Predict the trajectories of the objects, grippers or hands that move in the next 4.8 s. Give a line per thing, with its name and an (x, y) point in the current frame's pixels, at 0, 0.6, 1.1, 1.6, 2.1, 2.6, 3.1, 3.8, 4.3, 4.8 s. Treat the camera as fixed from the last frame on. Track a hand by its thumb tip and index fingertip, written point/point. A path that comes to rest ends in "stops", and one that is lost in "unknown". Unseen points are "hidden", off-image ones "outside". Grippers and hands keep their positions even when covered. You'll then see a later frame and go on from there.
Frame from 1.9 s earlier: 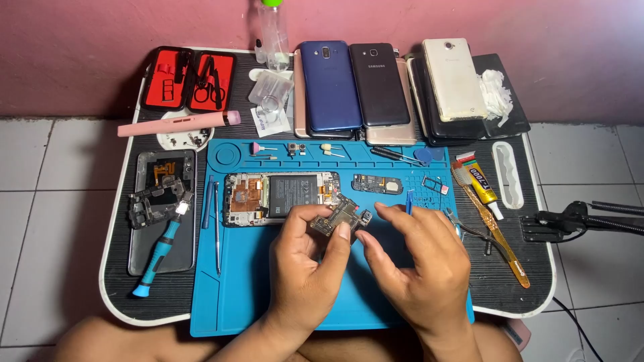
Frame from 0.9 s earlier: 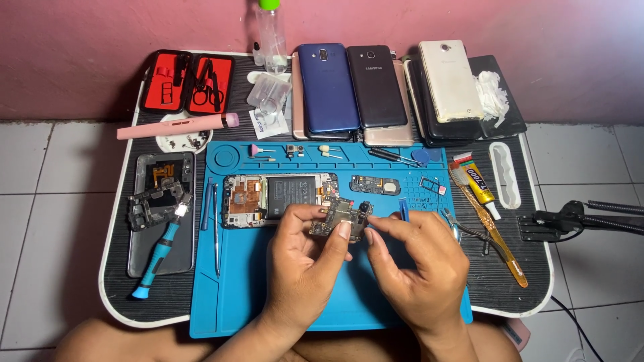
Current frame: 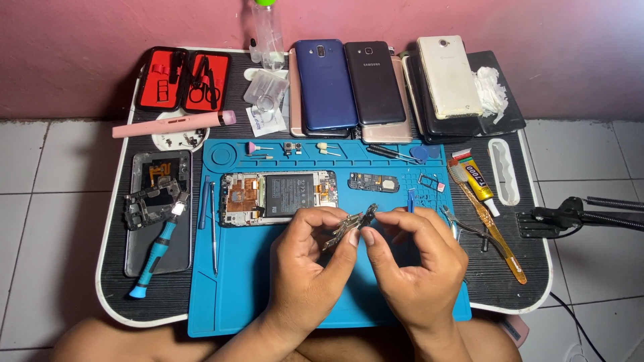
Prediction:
phone motherboard: (348, 227) (347, 228) (339, 225) (339, 226) (342, 228) (338, 230) (343, 230) (341, 243) (339, 252) (339, 252)
tiny black camera module: (370, 211) (366, 214) (360, 212) (358, 212) (364, 213) (370, 215) (377, 216) (415, 210) (386, 216) (355, 222)
blue plastic pry tool: (411, 203) (397, 204) (387, 199) (387, 198) (380, 210) (368, 213) (400, 199) (410, 195) (396, 210) (400, 216)
left hand: (355, 236)/(340, 224) (354, 235)/(350, 199) (351, 234)/(351, 193) (347, 233)/(351, 200) (336, 220)/(339, 211) (330, 217)/(322, 194) (327, 214)/(320, 193) (360, 252)/(378, 243) (361, 244)/(364, 206) (351, 238)/(358, 216)
right hand: (369, 229)/(380, 219) (366, 225)/(370, 225) (363, 224)/(364, 222) (362, 223)/(362, 224) (351, 227)/(352, 215) (345, 232)/(342, 224) (375, 219)/(371, 216) (405, 216)/(388, 219) (364, 229)/(370, 210) (360, 231)/(368, 219)

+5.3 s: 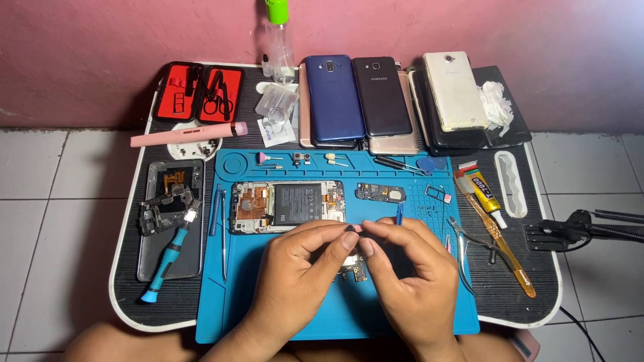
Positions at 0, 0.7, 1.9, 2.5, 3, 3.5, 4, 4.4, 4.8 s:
tiny black camera module: (354, 229) (359, 243) hidden (319, 216) (319, 229) (314, 214) (314, 214) (310, 171) (308, 169)
blue plastic pry tool: (399, 214) (393, 230) (360, 174) (379, 226) (367, 234) (378, 208) (364, 207) (342, 147) (336, 136)
left hand: (351, 237)/(359, 235) (348, 246)/(355, 223) (308, 221)/(306, 218) (313, 228)/(316, 217) (333, 229)/(332, 219) (324, 219)/(328, 218) (322, 221)/(323, 216) (287, 195)/(271, 162) (269, 186)/(251, 154)
right hand: (365, 242)/(366, 225) (372, 241)/(368, 242) (340, 207)/(341, 200) (348, 216)/(355, 237) (334, 238)/(340, 246) (351, 230)/(349, 214) (340, 222)/(336, 221) (334, 173)/(332, 182) (329, 164)/(335, 168)

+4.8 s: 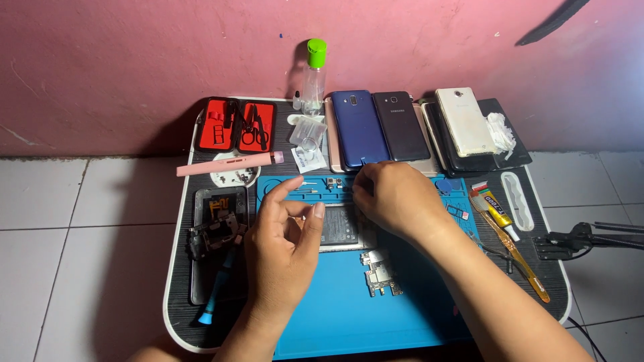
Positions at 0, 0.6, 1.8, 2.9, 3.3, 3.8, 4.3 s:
blue plastic pry tool: (364, 162) hidden hidden (410, 247) (530, 252) (519, 244) (365, 295)
amber toothbrush: (511, 247) (511, 247) (511, 247) (511, 247) (511, 241) (500, 228) (325, 289)
left hand: (321, 210)/(302, 182) (344, 227)/(339, 216) (381, 291)/(353, 268) (385, 310)/(361, 260) (359, 301)/(349, 255) (401, 336)/(386, 301) (334, 293)/(342, 277)
right hand: (360, 187)/(362, 190) (425, 206)/(413, 185) (503, 252)/(495, 244) (428, 274)/(425, 243) (524, 254)/(530, 260) (526, 254)/(524, 255) (341, 323)/(343, 307)

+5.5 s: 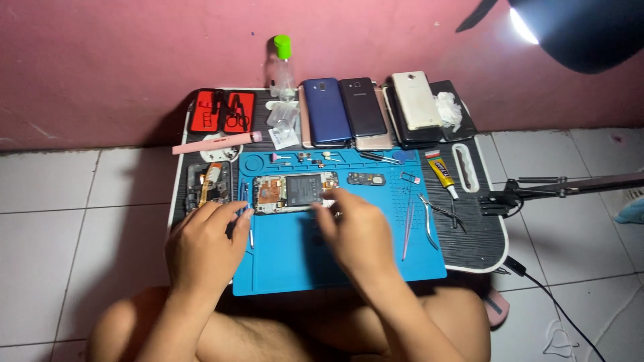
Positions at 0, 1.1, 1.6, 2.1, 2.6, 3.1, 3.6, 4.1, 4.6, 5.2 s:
metal nippers: (432, 213) (237, 235) (217, 226) (228, 220) (234, 222) (233, 224) stops
small black screwdriver: (453, 215) (453, 215) (461, 220) (466, 174) (398, 204) (319, 238) (226, 279) hidden hidden hidden
yellow glue tube: (442, 173) (442, 173) (442, 173) (442, 173) (426, 195) (379, 220) stops
pink tweezers: (408, 232) (408, 232) (408, 232) (408, 232) (408, 232) (408, 232) (408, 232) (408, 220) (417, 237) (424, 215)
left hand: (248, 214)/(244, 207) (235, 256)/(239, 237) (215, 235)/(209, 249) (226, 231)/(220, 220) (228, 228)/(225, 222) (219, 226)/(220, 215) (214, 227)/(212, 216) (275, 244)/(273, 238) (293, 251)/(291, 248) (295, 252)/(292, 251)
right hand: (319, 207)/(322, 197) (328, 271)/(331, 247) (465, 229)/(462, 220) (475, 200)/(462, 195) (426, 209)/(435, 197) (354, 246)/(351, 220) (238, 279)/(239, 269) (401, 233)/(415, 233) (422, 255)/(421, 233) (423, 228)/(426, 216)

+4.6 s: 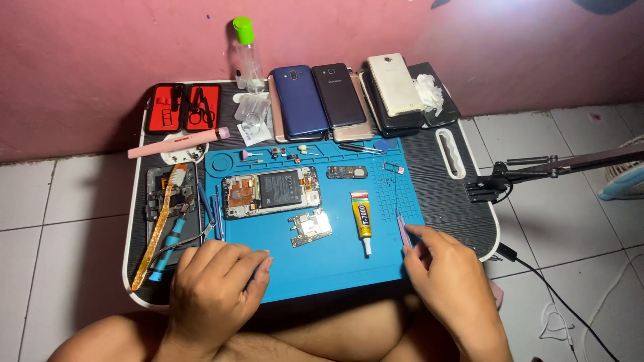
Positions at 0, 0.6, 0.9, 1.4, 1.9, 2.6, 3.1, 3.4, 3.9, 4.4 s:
pink tweezers: (404, 233) (410, 209) (419, 220) stops
pink rotary drill control unit: hidden hidden hidden hidden hidden (559, 323) outside (493, 358) (482, 221) (456, 201)
silver drill handpiece with coiled cord: hidden hidden hidden hidden hidden (588, 289) (549, 361) (388, 286) outside (152, 333)
left hand: (268, 260)/(265, 257) (269, 261)/(267, 260) (286, 280)/(281, 277) (434, 348)/(410, 356) (489, 341)/(498, 341) (509, 326)/(509, 295) outside/(570, 353) (405, 326)/(412, 314) outside (188, 309)/(177, 344)
right hand: (410, 251)/(407, 228) (409, 223)/(412, 209) (509, 246)/(506, 243) (460, 295)/(473, 239) (465, 291)/(471, 265) (526, 339)/(587, 301) outside (518, 326)/(547, 272) (456, 258)/(494, 194) (432, 218)/(475, 177)

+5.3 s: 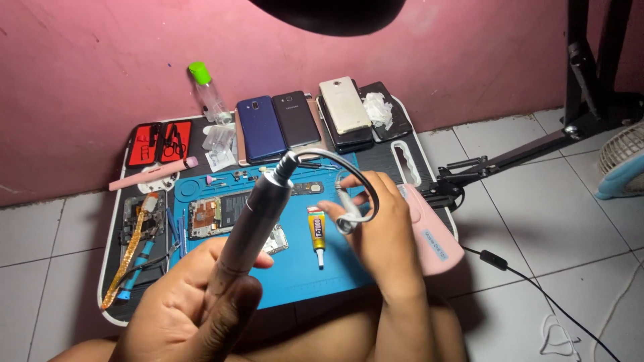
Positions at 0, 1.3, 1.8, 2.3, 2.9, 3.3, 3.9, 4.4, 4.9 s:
pink rotary drill control unit: (431, 233) (431, 233) (431, 233) (431, 233) (431, 233) (431, 233) (420, 229) (419, 225) (416, 232)
silver drill handpiece with coiled cord: (252, 231) (235, 311) (427, 324) (558, 334) (589, 300) (576, 318) (447, 325) (304, 334) (273, 332)
right hand: (325, 209)/(345, 186) (313, 347)/(259, 290) unknown

